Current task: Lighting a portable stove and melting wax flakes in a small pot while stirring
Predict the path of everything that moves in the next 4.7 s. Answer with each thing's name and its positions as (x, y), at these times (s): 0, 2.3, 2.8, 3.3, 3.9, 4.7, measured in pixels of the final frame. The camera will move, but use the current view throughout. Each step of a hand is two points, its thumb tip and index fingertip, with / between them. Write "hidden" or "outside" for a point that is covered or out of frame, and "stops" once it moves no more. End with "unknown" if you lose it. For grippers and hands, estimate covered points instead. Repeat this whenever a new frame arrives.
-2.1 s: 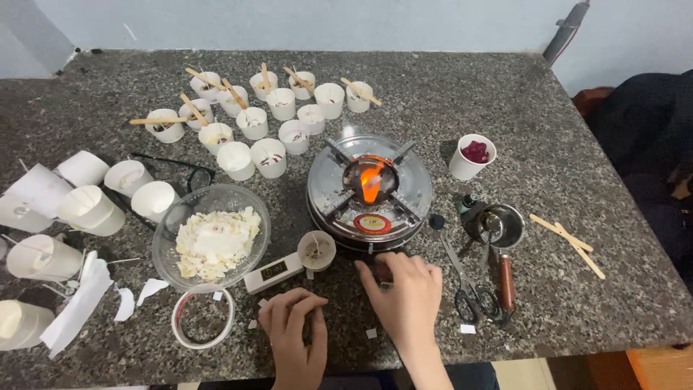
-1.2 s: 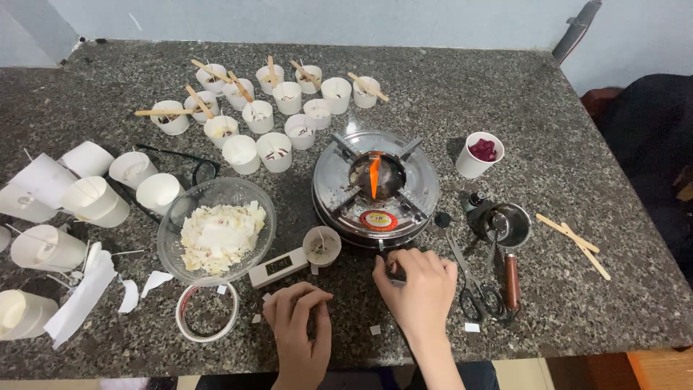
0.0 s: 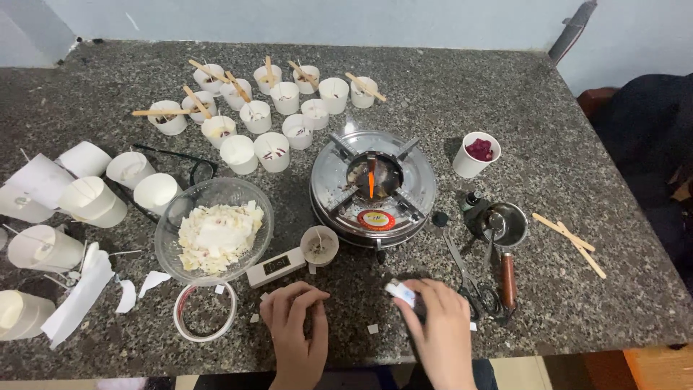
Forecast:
large torn white paper strip: (78, 300) (78, 300) (78, 300) (78, 300) (91, 284) (112, 335)
right hand: (396, 304)/(407, 285) (382, 345)/(374, 338) (394, 328)/(374, 327) (386, 336)/(371, 331) (381, 333)/(374, 346) (431, 351)/(421, 348)

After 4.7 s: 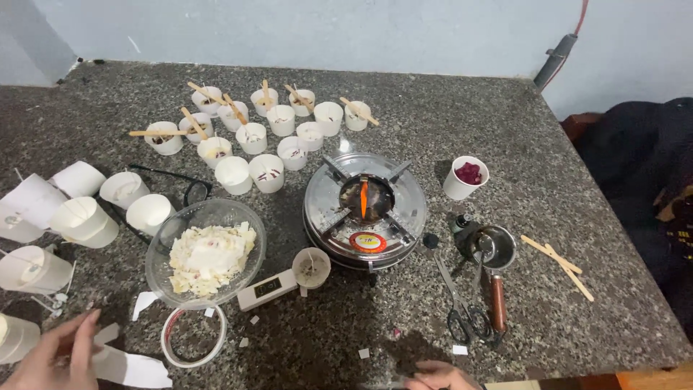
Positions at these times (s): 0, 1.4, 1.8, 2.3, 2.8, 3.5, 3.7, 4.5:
small steel pot with wooden handle: (493, 248) (473, 210) (370, 197) (370, 198) (370, 201) (369, 202) (369, 201) (363, 203)
metal spoon: (480, 264) (468, 231) (370, 218) (364, 223) (364, 224) (343, 223) (344, 226) hidden
left hand: (90, 311)/(91, 308) (172, 303)/(164, 287) (365, 268)/(380, 266) (360, 240)/(361, 252) (354, 229)/(352, 264) (318, 241)/(329, 280) (318, 248)/(333, 283) (183, 309)/(176, 305)
right hand: (424, 376)/(414, 372) (476, 276)/(480, 277) (385, 251)/(387, 265) (381, 250)/(387, 260) (379, 268)/(376, 254) (383, 269)/(412, 265) (389, 270)/(422, 258) (268, 270)/(255, 258)

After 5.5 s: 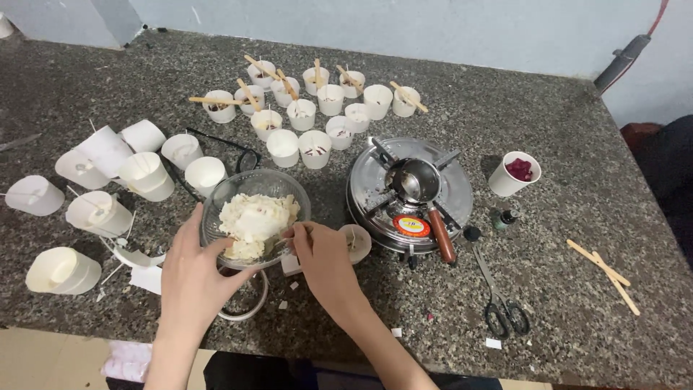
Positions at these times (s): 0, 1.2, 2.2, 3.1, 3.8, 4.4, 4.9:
metal spoon: (284, 234) (270, 247) (274, 244) (450, 180) (447, 175) (303, 235) (303, 247)
clear bowl of wax flakes: (257, 219) (257, 224) (259, 222) (259, 223) (267, 226) (273, 226) (274, 225)
white digital thermometer: (292, 263) (292, 263) (292, 263) (292, 263) (311, 263) (313, 274) (313, 274)
left hand: (258, 269)/(231, 246) (243, 273)/(220, 260) (253, 282)/(237, 258) (277, 271)/(197, 213) (270, 272)/(202, 227) (283, 275)/(242, 243) (279, 275)/(257, 256)
right hand: (296, 228)/(285, 244) (288, 231)/(274, 242) (296, 228)/(279, 238) (498, 175)/(470, 179) (489, 186)/(464, 182) (312, 229)/(311, 235) (320, 225)/(308, 247)

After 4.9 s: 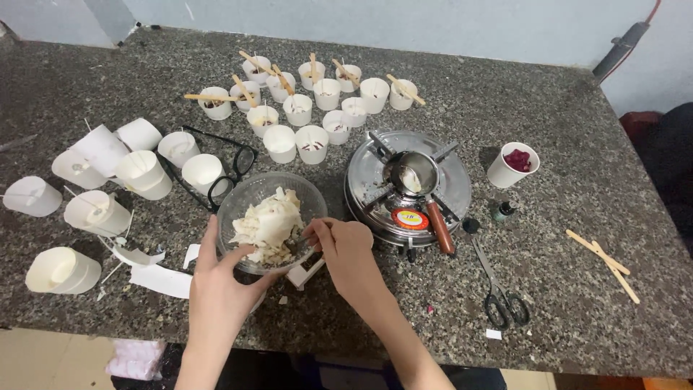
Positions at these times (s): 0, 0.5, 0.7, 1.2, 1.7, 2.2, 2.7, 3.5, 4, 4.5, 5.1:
metal spoon: (301, 243) (292, 245) (289, 247) (290, 245) (302, 228) (351, 198) (453, 174) (353, 219) (303, 251) (298, 249) (304, 235)
left hand: (277, 272)/(256, 253) (282, 271)/(254, 246) (283, 273)/(250, 261) (279, 278)/(255, 246) (284, 266)/(260, 222) (289, 269)/(252, 224) (292, 268)/(256, 224) (287, 275)/(243, 228) (278, 271)/(255, 250) (278, 273)/(254, 247) (291, 276)/(260, 227)
right hand: (317, 221)/(306, 243) (307, 227)/(292, 244) (309, 228)/(293, 244) (316, 223)/(296, 237) (333, 209)/(311, 218) (391, 193)/(371, 194) (485, 174)/(460, 175) (384, 216)/(358, 223) (312, 236)/(300, 250) (310, 237)/(296, 245) (332, 223)/(307, 237)

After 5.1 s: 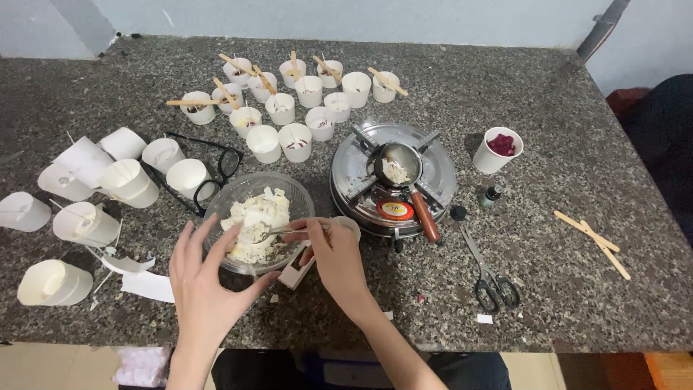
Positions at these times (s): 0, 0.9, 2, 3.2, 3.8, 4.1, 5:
small steel pot with wooden handle: (397, 166) (397, 166) (398, 165) (400, 164) (400, 176) (401, 181) (398, 181)
metal spoon: (279, 232) (421, 162) (431, 179) (437, 182) (437, 182) (431, 194) (422, 193)
left hand: (276, 273)/(240, 227) (331, 298)/(328, 273) (436, 220)/(443, 228) (391, 223)/(392, 248) (390, 241)/(394, 265) (391, 250)/(391, 273) (388, 252)/(390, 275)
right hand: (311, 219)/(288, 233) (462, 161)/(436, 159) (448, 174)/(429, 177) (404, 242)/(411, 250) (413, 269)/(411, 270) (432, 200)/(434, 184) (441, 203)/(428, 195)

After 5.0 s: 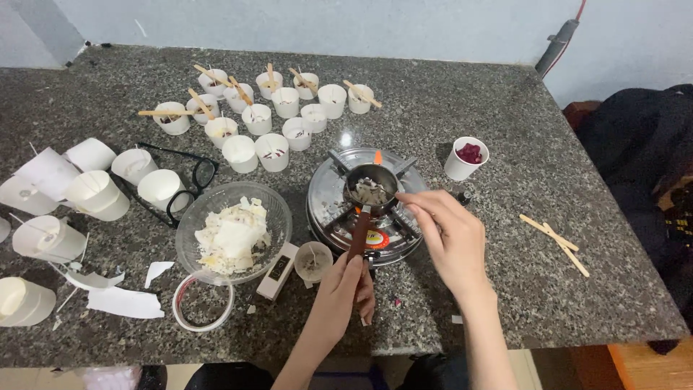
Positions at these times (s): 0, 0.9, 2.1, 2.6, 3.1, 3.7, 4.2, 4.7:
metal spoon: (391, 197) (390, 181) (398, 182) (404, 184) (397, 193) (409, 184) (398, 180) (398, 180)
right hand: (412, 208)/(400, 201) (416, 169)/(405, 176) (434, 167)/(412, 176) (437, 169)/(415, 178) (418, 185)/(405, 184) (435, 163)/(413, 178) (432, 177)/(410, 180) (423, 187)/(413, 187)

